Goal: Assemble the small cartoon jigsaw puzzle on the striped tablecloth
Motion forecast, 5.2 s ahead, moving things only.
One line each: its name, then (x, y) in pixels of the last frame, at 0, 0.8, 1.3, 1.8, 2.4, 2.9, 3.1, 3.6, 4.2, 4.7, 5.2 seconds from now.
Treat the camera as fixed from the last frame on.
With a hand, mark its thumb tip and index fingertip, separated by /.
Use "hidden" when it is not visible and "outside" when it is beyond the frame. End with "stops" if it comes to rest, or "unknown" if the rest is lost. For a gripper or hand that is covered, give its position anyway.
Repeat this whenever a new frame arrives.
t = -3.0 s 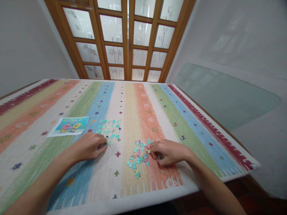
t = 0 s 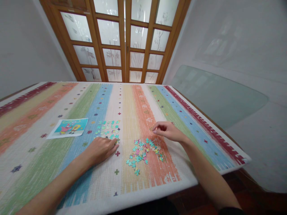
pale yellow-green puzzle piece: (117, 142) (113, 143) (111, 144) stops
turquoise puzzle piece: hidden hidden (133, 158) (118, 144) (91, 153) (93, 155) (92, 155) (89, 154) stops
left hand: (117, 145)/(115, 145) (120, 147)/(124, 142) (134, 166)/(137, 166) (115, 146)/(117, 147) (87, 159)/(91, 158) (92, 157)/(93, 156) (108, 161)/(110, 160) (135, 176)/(139, 172) (135, 173)/(139, 171) (135, 173)/(140, 170) (136, 174)/(141, 168)
right hand: (153, 132)/(153, 133) (160, 149)/(160, 148) (140, 159)/(137, 163) (143, 148)/(138, 149) (153, 138)/(149, 142) (157, 132)/(154, 136) (156, 130)/(153, 134) (158, 145)/(154, 147) (152, 150)/(151, 152) (151, 151)/(153, 155) (152, 158)/(146, 151)

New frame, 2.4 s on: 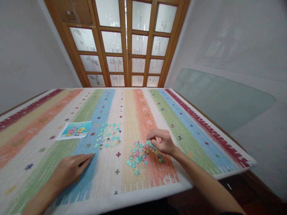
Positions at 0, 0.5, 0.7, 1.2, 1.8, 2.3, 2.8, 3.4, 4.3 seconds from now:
left hand: (90, 159)/(94, 159) (95, 157)/(96, 156) (109, 161)/(112, 160) (135, 176)/(139, 172) (135, 173)/(139, 171) (135, 173)/(140, 171) (136, 175)/(141, 168) (136, 175)/(142, 167) (133, 175)/(138, 168)
right hand: (152, 139)/(148, 143) (156, 133)/(153, 137) (155, 131)/(152, 135) (158, 147)/(154, 149) (152, 152)/(151, 154) (151, 153)/(153, 156) (151, 159)/(146, 152) (151, 160)/(147, 149) (139, 170)/(136, 146)

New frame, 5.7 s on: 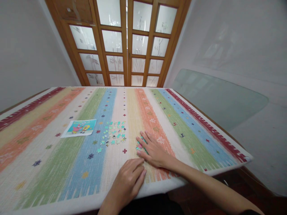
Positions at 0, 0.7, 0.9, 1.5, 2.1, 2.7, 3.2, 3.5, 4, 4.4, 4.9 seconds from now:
pile of colorful puzzle pieces: (144, 145) (144, 142) (148, 135) (166, 123) stops
turquoise puzzle piece: hidden hidden (147, 157) (147, 157) (147, 157) (147, 157) (152, 138) (155, 130) (155, 129) hidden hidden
left hand: (143, 172)/(147, 170) (143, 171)/(146, 174) (142, 171)/(145, 174) (142, 171)/(145, 175) stops
right hand: (137, 153)/(136, 139) (140, 149)/(134, 141) (143, 142)/(138, 134) (161, 121)/(159, 117) (146, 159)/(139, 154) (151, 144)/(146, 143) (152, 150)/(147, 141) (158, 137)/(154, 130) (154, 130)/(154, 128) (157, 126)/(156, 127) (159, 125)/(156, 124)

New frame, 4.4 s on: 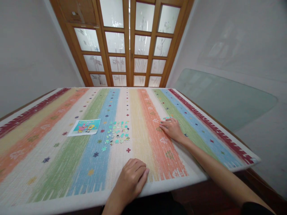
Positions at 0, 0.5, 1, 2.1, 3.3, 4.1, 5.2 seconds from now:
left hand: (147, 170)/(148, 175) (146, 170)/(149, 175) (139, 160)/(140, 165) (108, 125)/(104, 130) (116, 136)/(119, 136) (116, 136)/(120, 136) (133, 144)/(138, 144)
right hand: (160, 126)/(159, 127) (163, 125)/(159, 124) (165, 125)/(162, 126) (150, 132)/(148, 131) (150, 136)/(147, 137) (150, 137)/(147, 137) (142, 154)/(135, 150)

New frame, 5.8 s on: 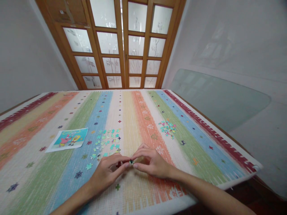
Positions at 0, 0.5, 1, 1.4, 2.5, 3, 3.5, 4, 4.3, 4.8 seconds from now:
dark-patterned teal puzzle piece: (131, 162) (137, 155) (139, 147) (140, 148) (137, 156) (133, 165) (137, 159) (138, 157) (138, 155) (138, 154)
green patterned puzzle piece: hidden hidden hidden hidden (103, 157) (128, 166) (134, 158) (135, 156) (135, 155) (136, 154)
left hand: (128, 164)/(132, 162) (117, 162)/(124, 161) (97, 157)/(99, 155) (98, 159)/(98, 157) (103, 158)/(101, 163) (130, 171)/(128, 170) (129, 171)/(139, 163) (130, 177)/(140, 161) (129, 176)/(141, 165) (132, 186)/(140, 166)
right hand: (134, 167)/(130, 162) (142, 155)/(138, 157) (143, 148)/(139, 149) (142, 151)/(140, 150) (139, 157)/(139, 157) (134, 168)/(135, 165) (136, 159)/(139, 161) (137, 159)/(140, 158) (140, 157)/(137, 153) (142, 156)/(138, 154)

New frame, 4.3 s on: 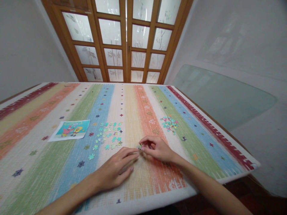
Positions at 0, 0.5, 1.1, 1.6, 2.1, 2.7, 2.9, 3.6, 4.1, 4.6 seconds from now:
teal and white puzzle piece: hidden hidden hidden hidden hidden (103, 141) (103, 140) (128, 155) stops
left hand: (130, 168)/(142, 158) (133, 177)/(141, 159) (132, 179)/(141, 159) (103, 143)/(109, 140) (102, 142)/(107, 141) (102, 142)/(101, 143) (102, 141)/(101, 143) (129, 158)/(128, 158) (125, 157)/(129, 158) (129, 157)/(126, 157)
right hand: (142, 150)/(139, 146) (143, 149)/(139, 148) (142, 149)/(140, 149) (142, 150)/(141, 151) (142, 152)/(142, 154) stops

